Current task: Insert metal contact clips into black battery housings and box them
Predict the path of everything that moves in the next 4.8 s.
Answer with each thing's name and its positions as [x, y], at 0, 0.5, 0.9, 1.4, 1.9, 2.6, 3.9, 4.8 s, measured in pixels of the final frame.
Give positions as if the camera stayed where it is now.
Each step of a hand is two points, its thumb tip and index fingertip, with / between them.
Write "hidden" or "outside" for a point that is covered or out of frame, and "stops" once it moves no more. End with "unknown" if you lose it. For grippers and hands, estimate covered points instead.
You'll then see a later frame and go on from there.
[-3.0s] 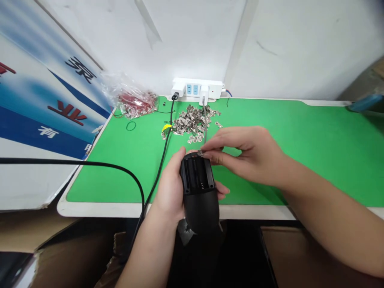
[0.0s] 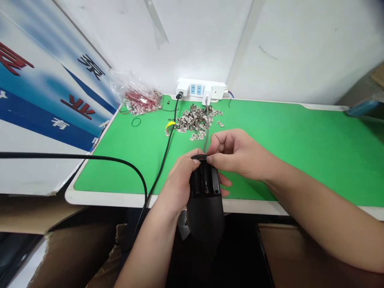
black battery housing: [205, 200] [207, 201] [207, 204] [208, 202] [209, 201] [207, 202] [213, 195] [216, 194]
small metal contact clip: [203, 158] [204, 161] [205, 163] [206, 166] [207, 166] [208, 166] hidden hidden
left hand: [204, 160]/[214, 159] [204, 168]/[213, 167] [204, 169]/[213, 167] [203, 164]/[208, 168] [198, 152]/[199, 166] [205, 162]/[210, 169] [202, 161]/[203, 168] [206, 165]/[197, 176]
right hand: [206, 166]/[212, 160] [208, 173]/[220, 164] [211, 178]/[221, 166] [210, 170]/[221, 166] [201, 167]/[217, 173] [207, 167]/[217, 174] [212, 170]/[210, 172] [228, 173]/[211, 166]

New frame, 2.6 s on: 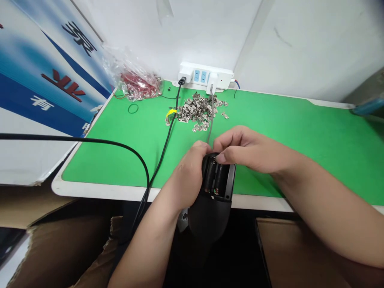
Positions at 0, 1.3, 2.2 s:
black battery housing: [212, 198] [220, 190] [225, 189]
left hand: [210, 154]/[215, 162] [207, 153]/[209, 160] [213, 157]/[202, 169]
right hand: [213, 160]/[224, 168] [220, 163]/[217, 166] [239, 166]/[221, 159]

